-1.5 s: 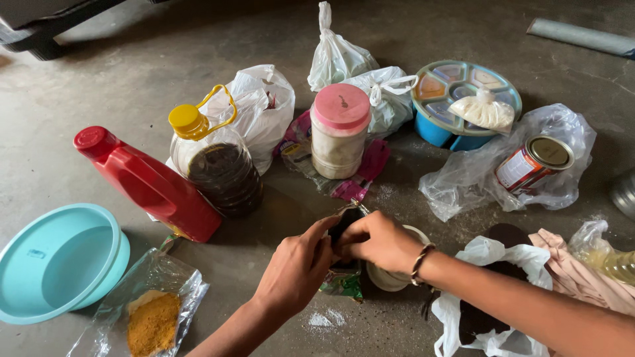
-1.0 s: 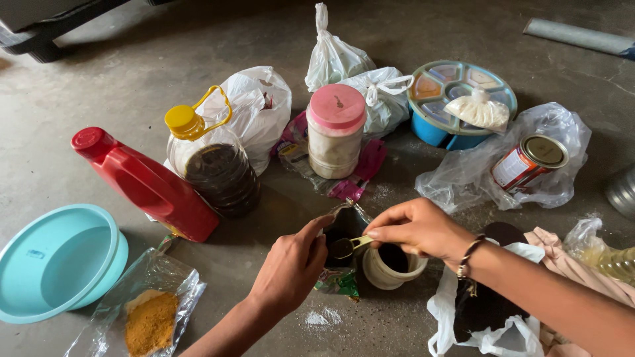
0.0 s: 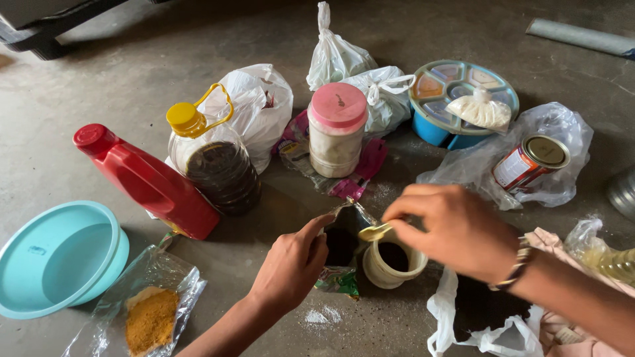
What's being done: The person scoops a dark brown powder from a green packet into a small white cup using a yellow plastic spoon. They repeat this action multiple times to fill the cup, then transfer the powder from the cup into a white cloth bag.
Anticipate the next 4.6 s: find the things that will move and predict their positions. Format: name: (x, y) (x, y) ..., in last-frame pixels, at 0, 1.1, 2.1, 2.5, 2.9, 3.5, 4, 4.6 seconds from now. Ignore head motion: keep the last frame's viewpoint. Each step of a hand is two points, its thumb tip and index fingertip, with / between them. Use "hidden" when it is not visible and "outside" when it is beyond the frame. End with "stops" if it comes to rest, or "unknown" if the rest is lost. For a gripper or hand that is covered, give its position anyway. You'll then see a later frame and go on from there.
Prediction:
yellow plastic spoon: (378, 231) (355, 244) (397, 232) (382, 237) (369, 242) (353, 248) (408, 233) (408, 238)
right hand: (393, 225)/(391, 219) (373, 233)/(369, 235) (409, 231)/(409, 221) (353, 234)/(348, 232) (340, 257)/(332, 251) (369, 237)/(365, 239) (426, 227)/(422, 223) (410, 236)/(408, 223)

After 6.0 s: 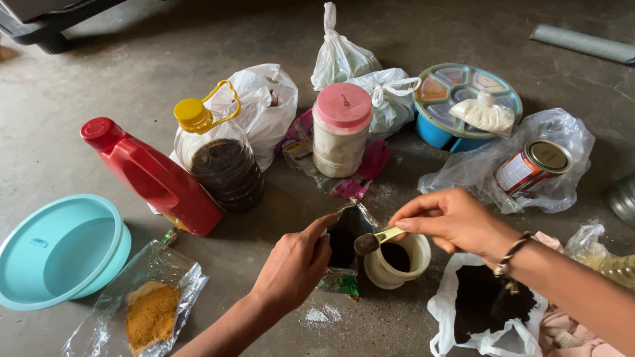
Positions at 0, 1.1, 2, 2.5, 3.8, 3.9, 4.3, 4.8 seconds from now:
yellow plastic spoon: (380, 238) (381, 224) (349, 249) (393, 228) hidden hidden (340, 244) (368, 217)
green foil packet: (342, 252) (343, 253) (341, 256) (343, 252) (335, 265) (334, 267) (332, 247) (333, 242)
left hand: (326, 244)/(332, 217) (326, 246)/(333, 217) (326, 246)/(333, 218) (324, 246)/(332, 218) (319, 248)/(327, 218) (318, 246)/(326, 217) (317, 226)/(323, 204) (316, 230)/(322, 205)
right hand: (402, 222)/(397, 223) (395, 217)/(389, 207) (361, 238)/(356, 235) (420, 215)/(414, 217) (342, 254)/(342, 249) (343, 251)/(334, 248) (351, 237)/(344, 235) (401, 211)/(389, 210)

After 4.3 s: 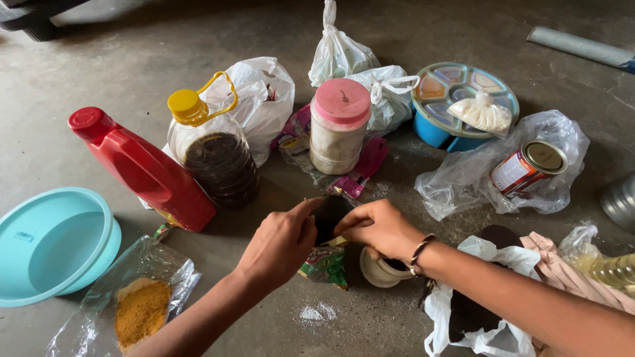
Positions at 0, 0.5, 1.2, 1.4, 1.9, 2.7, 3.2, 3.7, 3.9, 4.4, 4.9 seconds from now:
yellow plastic spoon: (335, 242) (365, 215) (398, 225) (347, 232) (338, 240) (327, 250) (348, 229) (414, 230) (399, 233) (360, 242) (328, 249)
left hand: (313, 223)/(319, 201) (311, 227)/(318, 201) (307, 239)/(317, 204) (305, 237)/(315, 203) (306, 241)/(320, 199) (304, 238)/(314, 198) (306, 233)/(318, 199) (308, 238)/(326, 203) (306, 241)/(325, 203) stops
right hand: (347, 234)/(340, 232) (399, 209)/(386, 207) (418, 225)/(408, 212) (369, 231)/(359, 220) (336, 236)/(329, 231) (343, 244)/(335, 241) (375, 224)/(368, 223) (435, 228)/(427, 216) (436, 245)/(419, 228) (345, 229)/(340, 222) (346, 246)/(338, 243)

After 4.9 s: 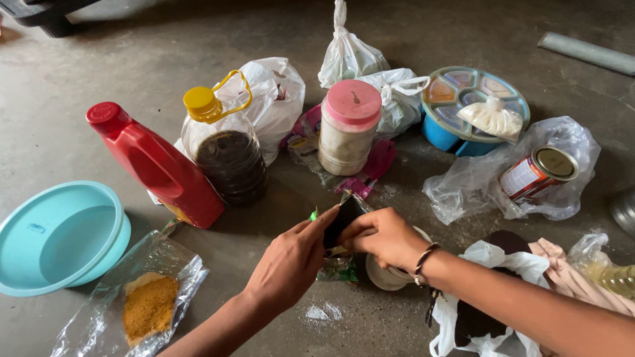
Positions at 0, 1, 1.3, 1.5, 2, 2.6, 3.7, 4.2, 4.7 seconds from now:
yellow plastic spoon: (336, 250) (417, 241) (410, 237) (382, 238) (369, 238) (356, 237) (340, 237) (343, 240) (345, 242)
right hand: (355, 247)/(347, 244) (451, 251)/(437, 237) (431, 241)/(428, 228) (415, 238)/(405, 224) (346, 247)/(334, 242) (382, 232)/(375, 229) (367, 245)/(356, 230) (340, 245)/(333, 238) (361, 234)/(353, 233)

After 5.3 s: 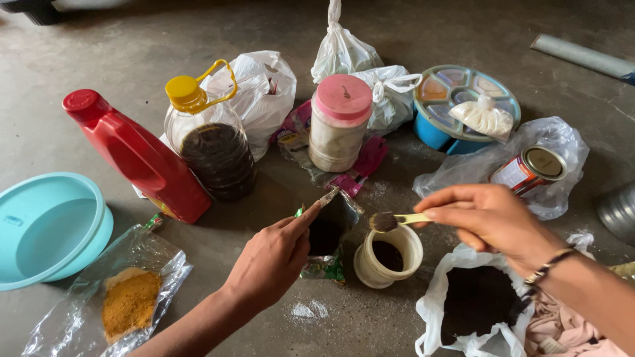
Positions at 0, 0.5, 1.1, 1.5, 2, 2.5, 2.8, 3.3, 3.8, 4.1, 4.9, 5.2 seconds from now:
yellow plastic spoon: (399, 220) (405, 230) (378, 228) (362, 227) (345, 225) (407, 231) (397, 232) (358, 240) (326, 247) (337, 233) (401, 236) (404, 238)
right hand: (431, 213)/(423, 212) (426, 231)/(419, 216) (340, 230)/(340, 231) (330, 236)/(322, 234) (375, 218)/(367, 218) (430, 231)/(422, 217) (419, 236)/(412, 223) (342, 229)/(341, 228) (329, 236)/(320, 231) (356, 225)/(350, 223) (424, 243)/(414, 227) (421, 238)/(413, 224)

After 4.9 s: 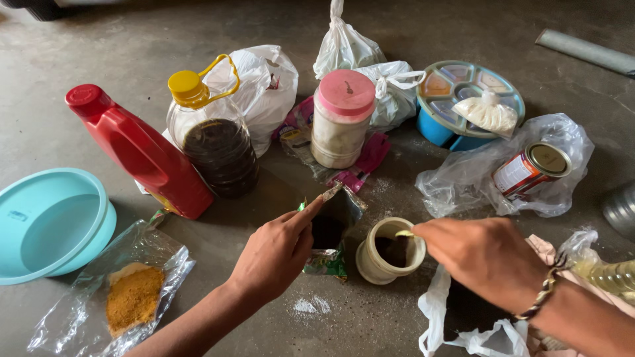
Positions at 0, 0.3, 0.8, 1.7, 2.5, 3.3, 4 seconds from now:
yellow plastic spoon: (405, 234) (407, 236) (378, 235) (335, 232) (415, 232) (372, 236) (335, 239)
right hand: (428, 241)/(418, 225) (424, 236)/(416, 222) (348, 224)/(339, 218) (356, 224)/(348, 223) (444, 233)/(438, 221) (340, 237)/(338, 234) (354, 230)/(345, 229)

